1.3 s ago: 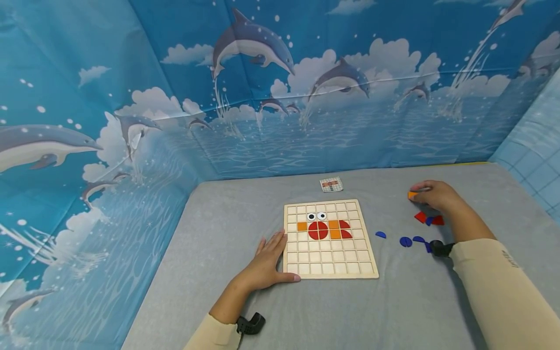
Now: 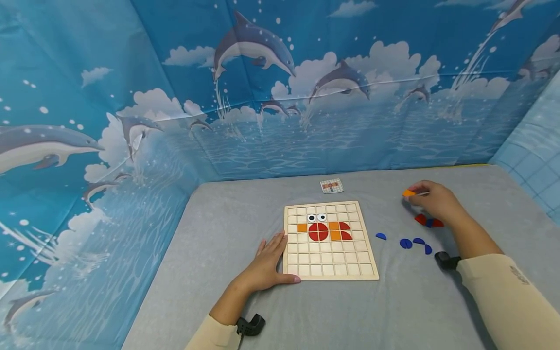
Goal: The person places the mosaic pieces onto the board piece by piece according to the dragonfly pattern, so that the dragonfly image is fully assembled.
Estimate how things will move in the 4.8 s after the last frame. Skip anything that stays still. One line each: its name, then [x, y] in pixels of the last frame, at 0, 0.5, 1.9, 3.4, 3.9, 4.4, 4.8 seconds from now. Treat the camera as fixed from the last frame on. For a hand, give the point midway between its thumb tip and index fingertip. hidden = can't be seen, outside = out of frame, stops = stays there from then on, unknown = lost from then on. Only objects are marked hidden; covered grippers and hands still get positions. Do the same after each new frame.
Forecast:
orange square tile: [409, 193] [395, 194] [323, 211] [302, 236] stops
right hand: [416, 195] [402, 194] [333, 211] [313, 233] [313, 236] [311, 234] [317, 222]

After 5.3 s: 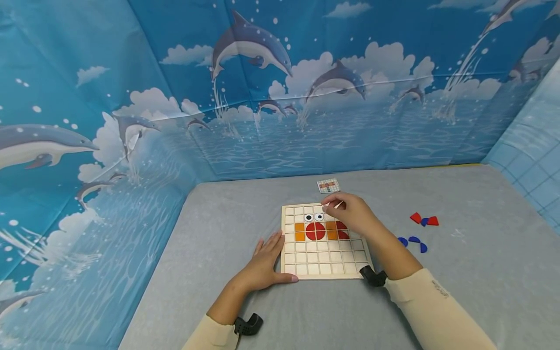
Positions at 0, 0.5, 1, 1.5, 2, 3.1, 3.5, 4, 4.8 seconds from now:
red quarter-circle tile: [416, 217] [416, 217] [416, 217] [416, 217] [416, 217] [416, 217] [416, 217] [414, 215] [387, 209]
right hand: [332, 207] [351, 198] [372, 192] [395, 191] [414, 196] [423, 216] [424, 216] [421, 217] [393, 208]

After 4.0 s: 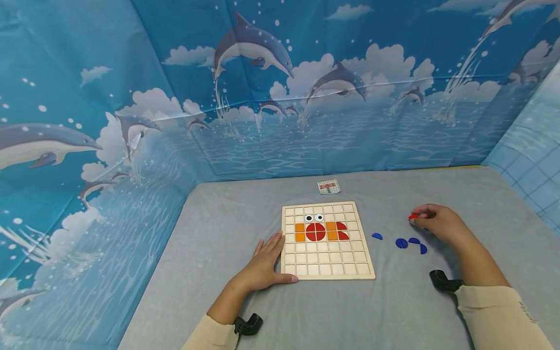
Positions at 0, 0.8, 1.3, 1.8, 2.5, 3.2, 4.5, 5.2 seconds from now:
red quarter-circle tile: [414, 216] [387, 209] [365, 211] [341, 211] [318, 217] [300, 219] [290, 229] [290, 228]
right hand: [420, 218] [393, 209] [371, 208] [350, 213] [327, 217] [310, 218] [301, 227] [302, 221]

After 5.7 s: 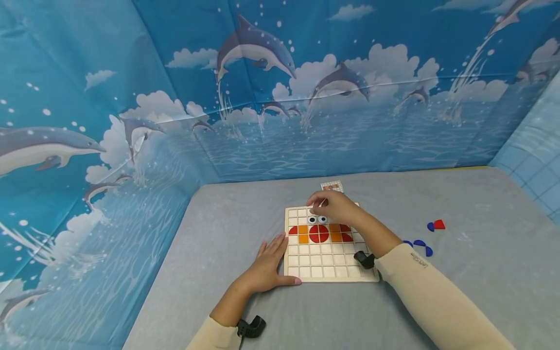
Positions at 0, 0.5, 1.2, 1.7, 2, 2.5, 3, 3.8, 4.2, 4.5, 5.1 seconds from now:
red quarter-circle tile: [439, 225] [439, 225] hidden hidden hidden [439, 223] [439, 224] [417, 214] [396, 216] [383, 218] [354, 221]
right hand: [318, 209] [340, 197] [386, 200] [415, 208] [429, 214] [443, 224] [449, 227] [422, 217] [402, 218] [391, 219] [362, 222]

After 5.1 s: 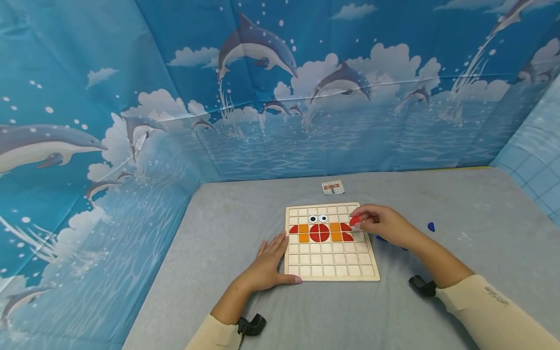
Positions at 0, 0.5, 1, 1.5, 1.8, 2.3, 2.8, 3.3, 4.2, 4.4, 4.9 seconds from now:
red quarter-circle tile: [354, 221] [331, 224] [310, 228] [297, 235] [296, 237] stops
right hand: [363, 222] [338, 225] [320, 228] [307, 235] [306, 235] [304, 236] [304, 237] [304, 232] [331, 208] [339, 204] [361, 206]

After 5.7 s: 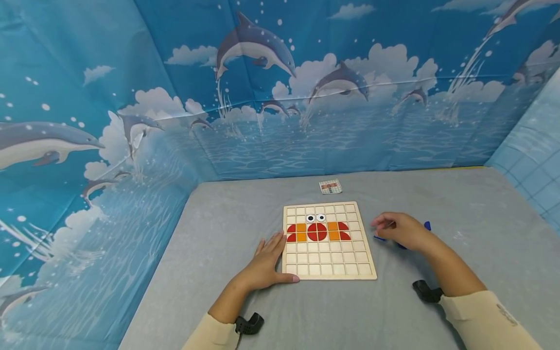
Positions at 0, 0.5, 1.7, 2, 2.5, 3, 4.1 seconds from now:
blue semicircle tile: [379, 237] [378, 235] [362, 232] [355, 235] [338, 244] [325, 240] [315, 247]
right hand: [380, 230] [385, 237] [370, 232] [362, 235] [348, 244] [333, 241] [323, 246]

